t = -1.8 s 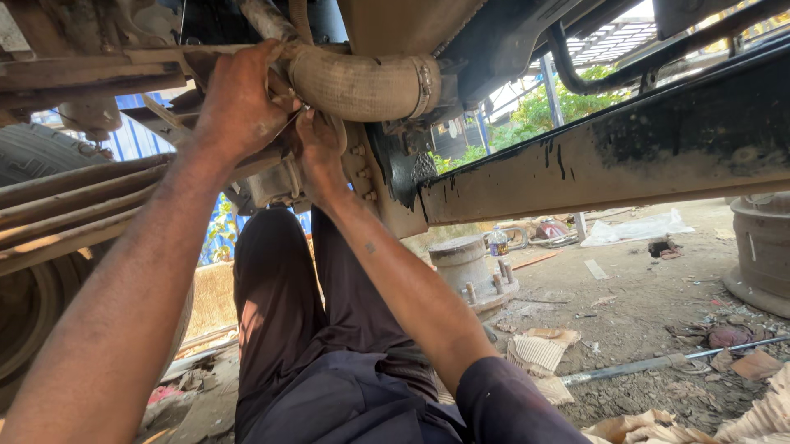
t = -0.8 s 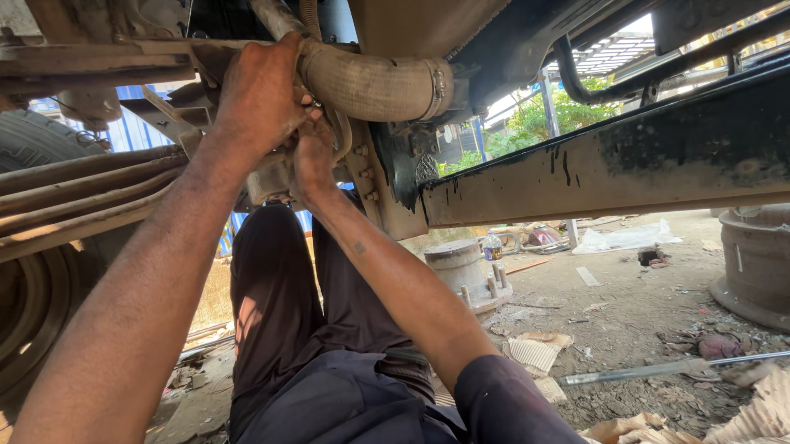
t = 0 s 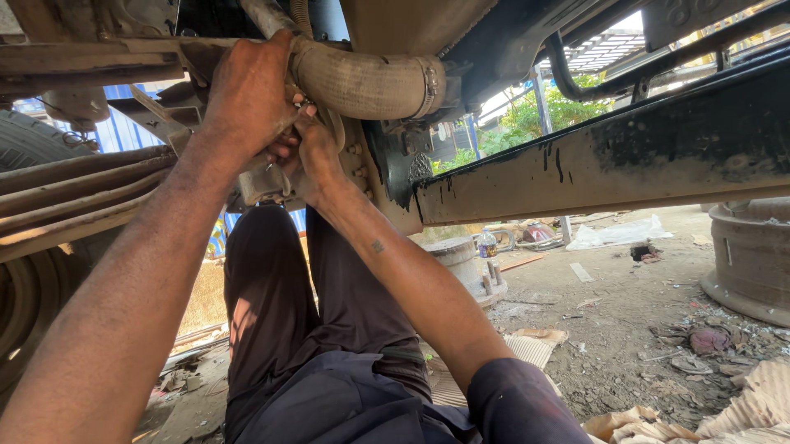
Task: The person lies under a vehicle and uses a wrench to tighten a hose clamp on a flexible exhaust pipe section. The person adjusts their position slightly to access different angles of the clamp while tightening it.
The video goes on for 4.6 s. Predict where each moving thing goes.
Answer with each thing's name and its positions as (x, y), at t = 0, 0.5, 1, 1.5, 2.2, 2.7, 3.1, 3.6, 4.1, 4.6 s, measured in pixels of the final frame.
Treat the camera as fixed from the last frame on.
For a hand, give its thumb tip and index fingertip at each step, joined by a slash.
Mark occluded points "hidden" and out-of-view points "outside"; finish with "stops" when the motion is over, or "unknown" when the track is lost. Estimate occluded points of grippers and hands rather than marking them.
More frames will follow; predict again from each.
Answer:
small silver wrench: (288, 131) (291, 130) (288, 138) (289, 140) (295, 116) (286, 130) (302, 117) (301, 117) (300, 125) (303, 119)
left hand: (305, 102)/(283, 45) (295, 99)/(283, 43) (297, 98)/(289, 39) (294, 99)/(286, 42) (304, 101)/(284, 34) (305, 101)/(287, 45) (305, 100)/(285, 33) (307, 108)/(286, 47) (298, 101)/(286, 45) (295, 81)/(290, 41)
right hand: (298, 106)/(286, 125) (302, 104)/(292, 127) (302, 107)/(284, 118) (300, 119)/(285, 136) (293, 110)/(280, 117) (305, 111)/(280, 121) (300, 113)/(279, 118) (292, 111)/(285, 122) (296, 112)/(296, 117) (313, 117)/(302, 130)

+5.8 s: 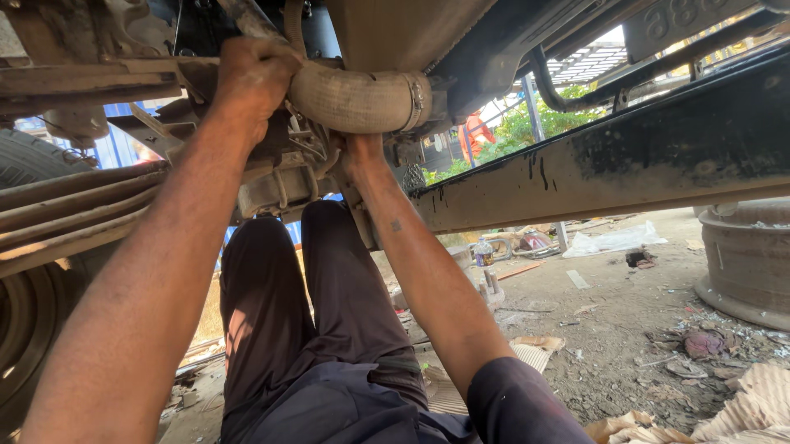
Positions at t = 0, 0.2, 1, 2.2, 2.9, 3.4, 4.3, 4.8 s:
small silver wrench: hidden hidden (306, 156) (293, 130) stops
left hand: (298, 63)/(301, 62) (316, 56)/(319, 58) (286, 67)/(295, 68) (285, 113)/(282, 89) (290, 119)/(273, 84) (290, 118)/(269, 73) stops
right hand: (345, 98)/(339, 100) (348, 97)/(343, 94) (317, 134)/(300, 148) (296, 126)/(276, 137) (297, 120)/(279, 138) (288, 138)/(288, 136) (298, 123)/(271, 120) (298, 123)/(280, 137)

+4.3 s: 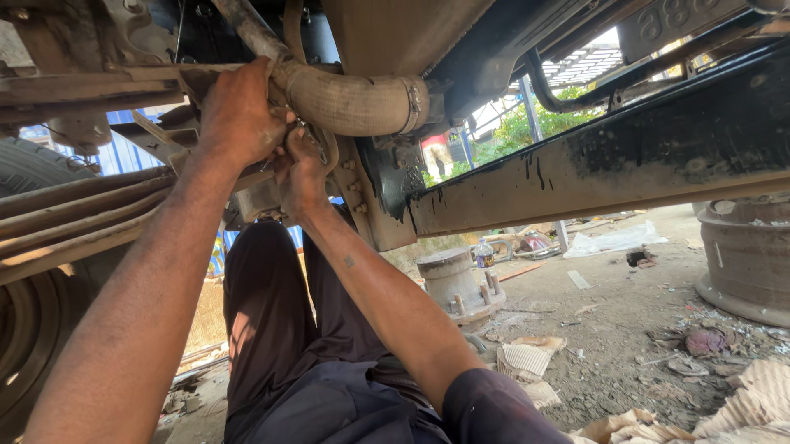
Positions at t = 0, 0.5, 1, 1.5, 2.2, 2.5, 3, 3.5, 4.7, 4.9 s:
small silver wrench: (291, 133) (294, 134) (294, 133) (292, 135) (292, 143) (287, 149) (281, 153) (284, 145) (294, 138) (294, 139)
left hand: (295, 119)/(271, 82) (295, 117)/(272, 78) (300, 124)/(272, 77) (296, 122)/(272, 76) (295, 124)/(271, 82) (293, 120)/(276, 91) (292, 119)/(277, 89) (295, 117)/(274, 83) (293, 120)/(277, 83) (277, 121)/(267, 73)
right hand: (300, 124)/(273, 122) (300, 124)/(282, 139) (302, 122)/(286, 145) (297, 127)/(285, 144) (294, 133)/(290, 147) (301, 130)/(287, 146) (301, 124)/(278, 134) (301, 123)/(277, 141) stops

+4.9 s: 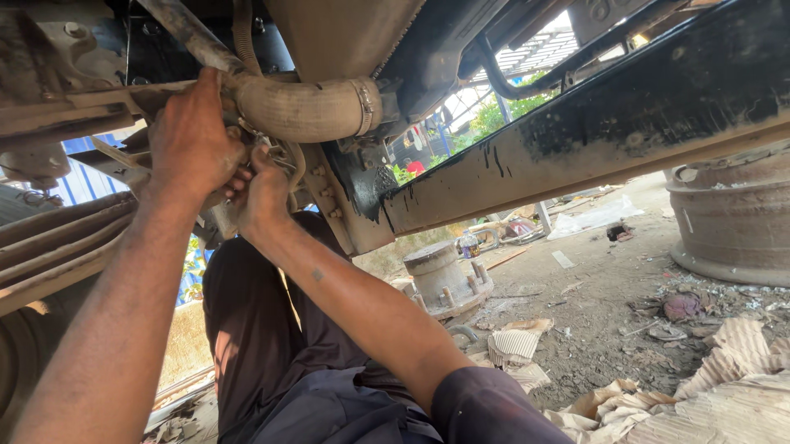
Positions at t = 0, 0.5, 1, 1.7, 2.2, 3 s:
small silver wrench: (257, 148) (386, 137) (375, 108) (368, 103) (373, 105) (375, 109)
left hand: (234, 131)/(217, 83) (360, 115)/(359, 81) (372, 128)/(369, 79) (367, 125)/(359, 84) (365, 126)/(364, 82) (372, 126)/(364, 83)
right hand: (258, 140)/(243, 151) (392, 147)/(396, 143) (405, 126)/(396, 108) (391, 112)/(397, 106) (391, 128)/(392, 113) (388, 106)/(393, 107)

